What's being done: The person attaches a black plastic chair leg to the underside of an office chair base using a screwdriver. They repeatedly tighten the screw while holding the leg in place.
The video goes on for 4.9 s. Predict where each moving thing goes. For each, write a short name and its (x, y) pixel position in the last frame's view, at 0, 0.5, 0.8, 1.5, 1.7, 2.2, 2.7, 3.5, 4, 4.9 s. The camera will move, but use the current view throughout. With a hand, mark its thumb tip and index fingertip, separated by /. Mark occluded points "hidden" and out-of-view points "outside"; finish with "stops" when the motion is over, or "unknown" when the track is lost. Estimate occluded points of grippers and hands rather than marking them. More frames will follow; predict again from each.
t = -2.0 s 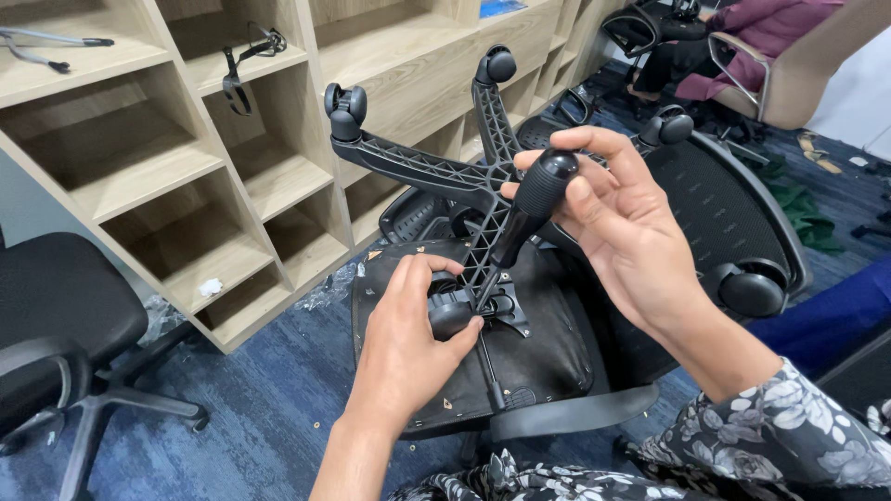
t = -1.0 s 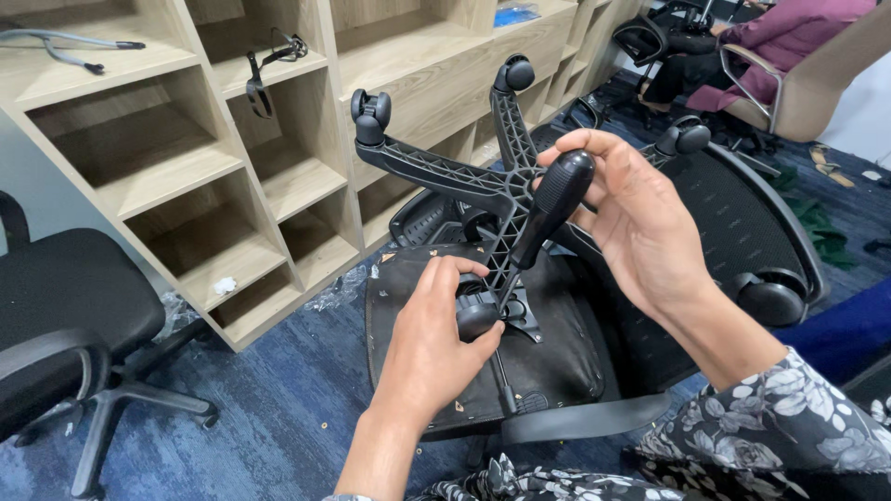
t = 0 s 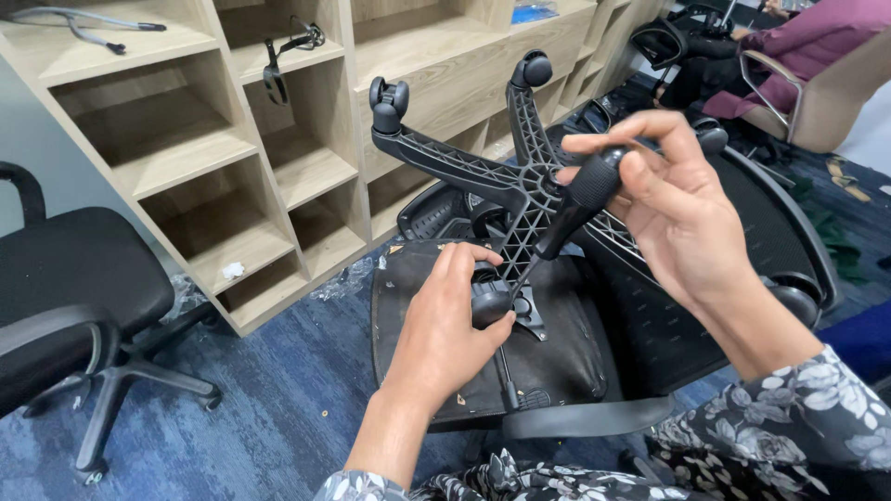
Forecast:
black caster wheel: (490, 298) (490, 296) (491, 296) (508, 296) hidden hidden hidden hidden hidden hidden
left hand: (509, 316)/(491, 261) (509, 316)/(492, 262) (510, 317)/(494, 263) (520, 314)/(492, 268) (541, 310)/(489, 272) (510, 300)/(489, 271) (501, 315)/(487, 277) (512, 304)/(509, 265) (538, 276)/(523, 271) (540, 270)/(517, 269)
right hand: (634, 162)/(620, 142) (623, 180)/(615, 145) (633, 185)/(629, 154) (609, 184)/(611, 143) (616, 184)/(617, 145) (601, 178)/(608, 146) (622, 185)/(604, 150) (623, 179)/(635, 139) (609, 190)/(617, 155) (618, 186)/(609, 148)

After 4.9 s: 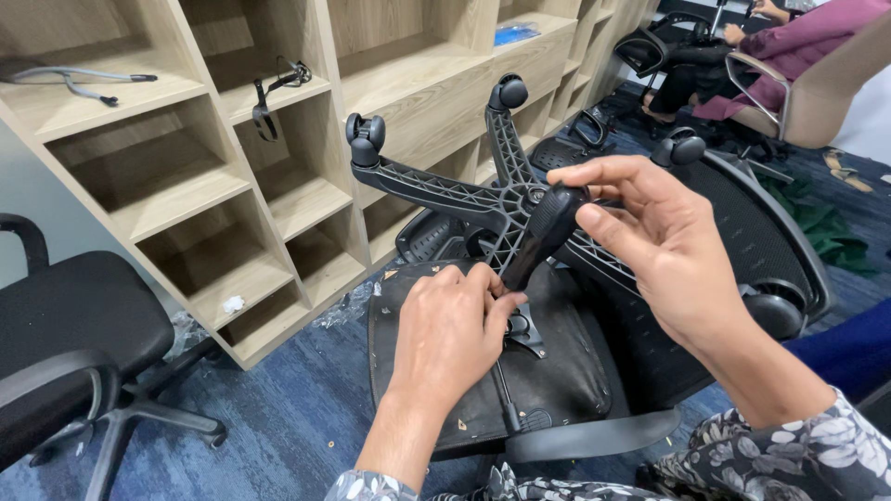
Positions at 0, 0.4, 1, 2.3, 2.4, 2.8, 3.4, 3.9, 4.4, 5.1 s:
left hand: (519, 297)/(498, 297) (513, 290)/(498, 275) (530, 284)/(506, 259) (501, 278)/(504, 262) (504, 282)/(502, 264) (525, 288)/(508, 256) (533, 291)/(503, 274) (509, 287)/(510, 256) (509, 285)/(508, 252) (507, 282)/(504, 258)
right hand: (582, 215)/(569, 180) (582, 209)/(573, 174) (564, 225)/(541, 181) (552, 214)/(538, 168) (549, 226)/(544, 178) (547, 223)/(539, 188) (551, 216)/(558, 182) (578, 201)/(556, 167) (585, 212)/(589, 175) (579, 208)/(566, 171)

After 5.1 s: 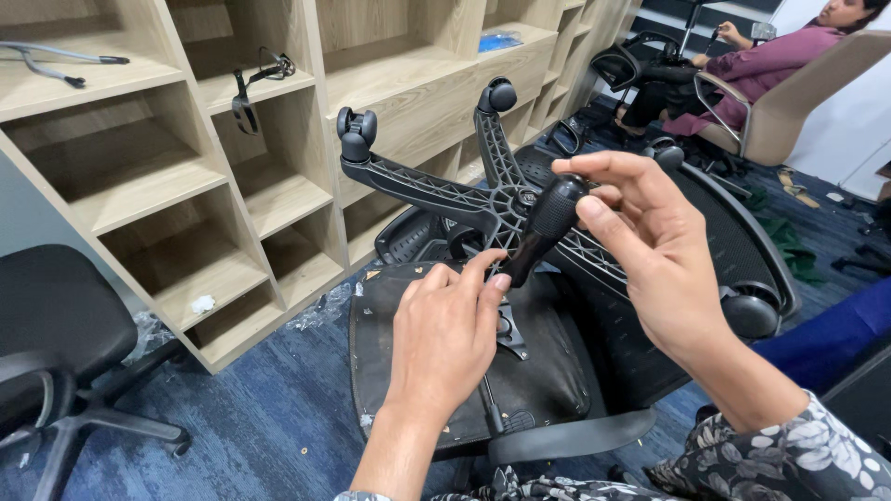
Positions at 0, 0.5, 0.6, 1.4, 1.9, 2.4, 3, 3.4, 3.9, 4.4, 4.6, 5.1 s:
black caster wheel: hidden hidden hidden hidden (462, 318) (459, 309) (449, 307) stops
left hand: (506, 278)/(502, 255) (515, 287)/(499, 272) (514, 284)/(501, 268) (498, 287)/(500, 258) (489, 317)/(464, 250) (482, 318)/(476, 275) (472, 316)/(468, 283) stops
right hand: (582, 204)/(570, 167) (565, 209)/(562, 179) (575, 204)/(569, 181) (591, 206)/(575, 185) (586, 201)/(583, 167) (576, 216)/(562, 177) (592, 205)/(584, 170) (565, 226)/(578, 176) (572, 216)/(572, 157) (570, 213)/(565, 173) (572, 212)/(552, 172) (569, 226)/(573, 171)

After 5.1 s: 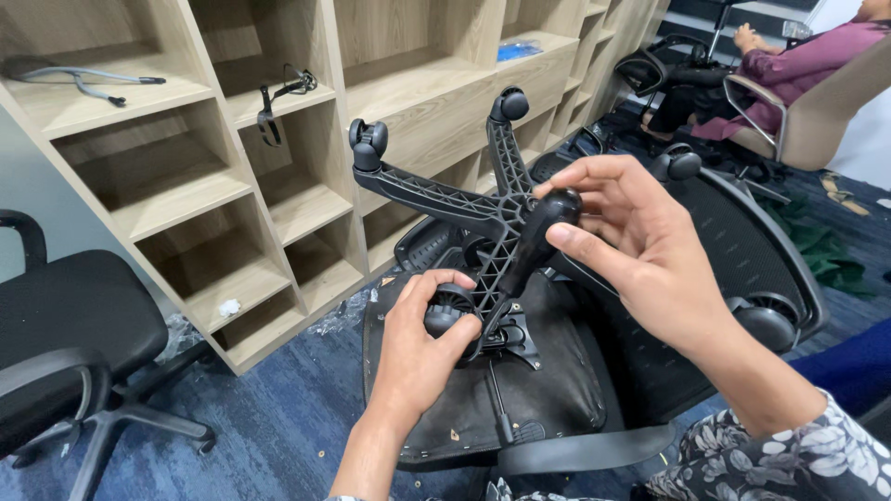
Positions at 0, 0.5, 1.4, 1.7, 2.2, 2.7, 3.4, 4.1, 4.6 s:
black caster wheel: (448, 312) (448, 312) (452, 314) (453, 314) (451, 319) (458, 331) (482, 326) (469, 314) hidden
black five-legged chair base: (526, 210) (532, 208) (533, 208) (526, 210) (528, 211) (525, 221) (511, 201) (501, 199) (512, 206)
left hand: (471, 321)/(464, 286) (470, 323)/(465, 287) (473, 321)/(468, 288) (472, 321)/(470, 292) (468, 324)/(468, 297) (462, 332)/(464, 305) (481, 320)/(500, 305) (483, 314)/(481, 319) (533, 312)/(500, 295)
right hand: (556, 236)/(560, 182) (561, 227)/(568, 183) (547, 237)/(557, 189) (552, 224)/(553, 176) (541, 224)/(551, 182) (541, 223)/(537, 180) (532, 220)/(563, 181) (574, 229)/(575, 178) (559, 228)/(581, 195)

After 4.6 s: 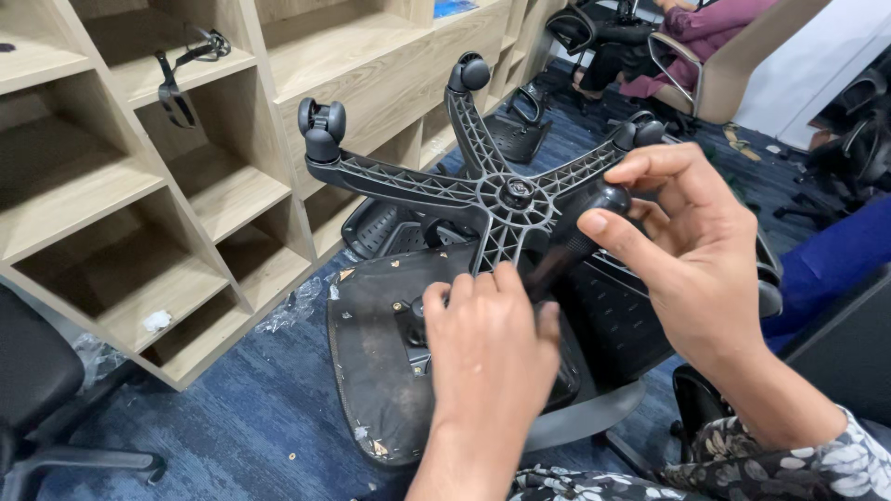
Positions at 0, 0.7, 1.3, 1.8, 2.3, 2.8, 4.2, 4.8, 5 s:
left hand: (548, 309)/(511, 295) (537, 284)/(523, 263) (532, 297)/(519, 265) (548, 302)/(527, 270) (540, 305)/(525, 270) (556, 304)/(525, 262) (555, 309)/(529, 266) (546, 307)/(523, 270) (553, 312)/(524, 266)
right hand: (589, 222)/(614, 184) (603, 208)/(605, 171) (617, 207)/(599, 167) (594, 211)/(585, 185) (622, 199)/(600, 167) (599, 218)/(588, 184) (596, 221)/(614, 174) (603, 220)/(617, 203) (621, 217)/(616, 198)

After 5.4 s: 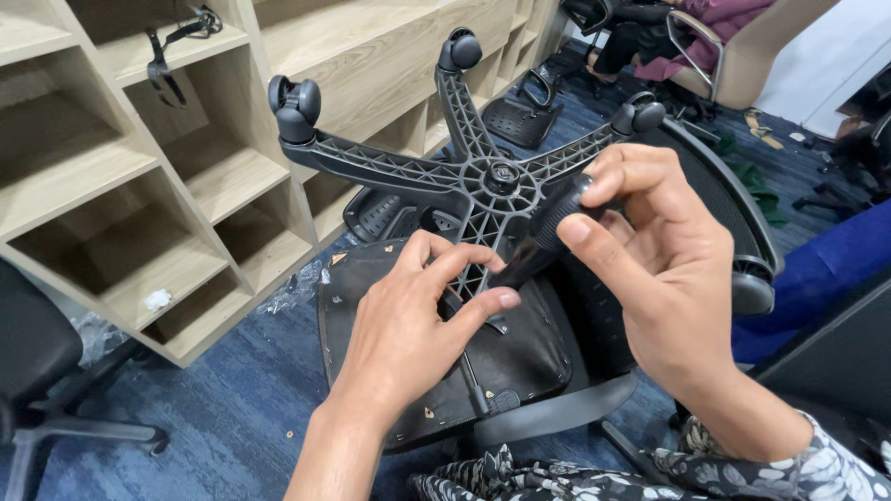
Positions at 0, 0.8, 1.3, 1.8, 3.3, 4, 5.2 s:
black-handled screwdriver: (544, 234) (547, 232) (575, 263) (573, 236) (587, 250) (597, 257) (584, 220)
black caster wheel: (451, 303) (454, 309) (463, 306) (474, 306) (478, 307) (505, 319) hidden
black five-legged chair base: (501, 177) (507, 178) (511, 174) stops
left hand: (513, 299)/(495, 264) (517, 301)/(497, 264) (516, 306)/(511, 272) (526, 293)/(515, 274) (542, 310)/(524, 279) (563, 352)/(538, 270) (554, 267)/(540, 245)
right hand: (574, 229)/(592, 207) (613, 204)/(593, 187) (611, 187)/(619, 216) (578, 140)/(556, 157) (632, 189)/(640, 168) (633, 220)/(638, 172) (646, 189)/(599, 172)

